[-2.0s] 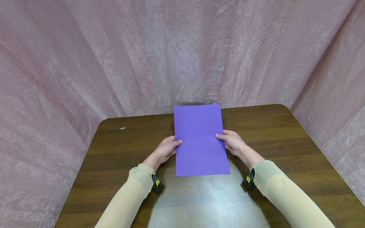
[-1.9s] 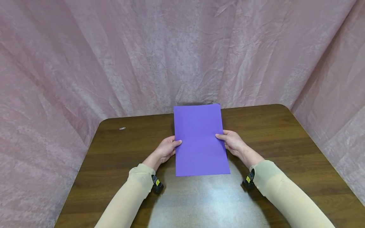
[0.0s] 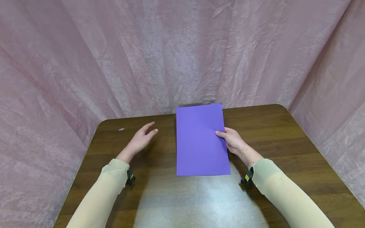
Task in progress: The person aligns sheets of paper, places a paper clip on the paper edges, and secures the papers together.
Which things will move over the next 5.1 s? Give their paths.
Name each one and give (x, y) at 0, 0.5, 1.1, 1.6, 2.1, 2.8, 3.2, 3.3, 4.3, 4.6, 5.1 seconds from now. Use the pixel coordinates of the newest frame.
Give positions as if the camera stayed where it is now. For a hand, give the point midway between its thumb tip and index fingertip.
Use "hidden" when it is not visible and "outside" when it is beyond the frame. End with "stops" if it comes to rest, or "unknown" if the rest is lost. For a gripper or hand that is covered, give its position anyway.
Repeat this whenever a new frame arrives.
small metal paper clip: (121, 129) (121, 129) (121, 129) hidden hidden hidden (145, 134) (147, 135) hidden hidden (163, 143)
left hand: (155, 125) (132, 129) (130, 131) (130, 130) (130, 129) (142, 134) (151, 138) (153, 138) (166, 147) (164, 143) (160, 138)

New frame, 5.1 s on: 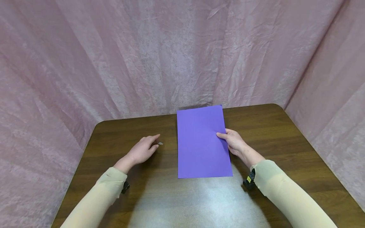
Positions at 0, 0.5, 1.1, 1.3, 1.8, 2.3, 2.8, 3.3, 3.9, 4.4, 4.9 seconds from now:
small metal paper clip: (160, 144) (160, 144) (160, 144) (160, 144) (160, 143) (161, 144) (161, 143) (159, 137) (156, 135) stops

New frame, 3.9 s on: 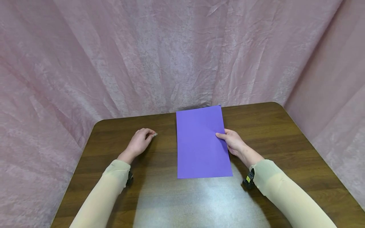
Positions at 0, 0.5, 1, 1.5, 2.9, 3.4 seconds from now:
stack of purple paper sheets: (202, 142) (202, 142) (202, 142) (202, 141) (199, 134) (197, 135)
small metal paper clip: (155, 134) (154, 133) (156, 132) (156, 131) (155, 118) (158, 117)
left hand: (153, 134) (152, 133) (153, 132) (153, 131) (153, 118) (156, 118)
right hand: (213, 133) (213, 133) (212, 132) (213, 132) (211, 124) (208, 125)

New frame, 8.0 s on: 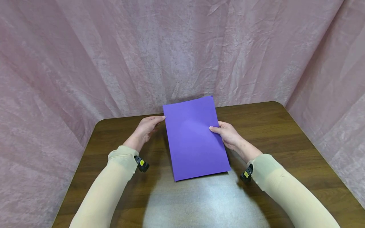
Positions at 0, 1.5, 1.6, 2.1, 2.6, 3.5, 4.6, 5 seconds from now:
stack of purple paper sheets: (195, 138) (195, 140) (195, 140) (194, 141) (192, 141) (189, 140) stops
right hand: (206, 127) (206, 129) (206, 129) (205, 130) (204, 131) (202, 132) stops

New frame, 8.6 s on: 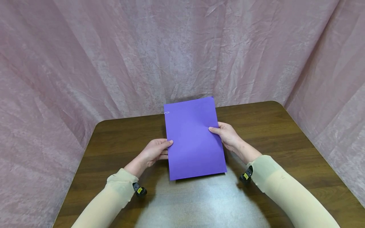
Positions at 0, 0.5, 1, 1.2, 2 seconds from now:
right hand: (206, 128) (208, 127) (210, 136) (210, 137) (212, 134)

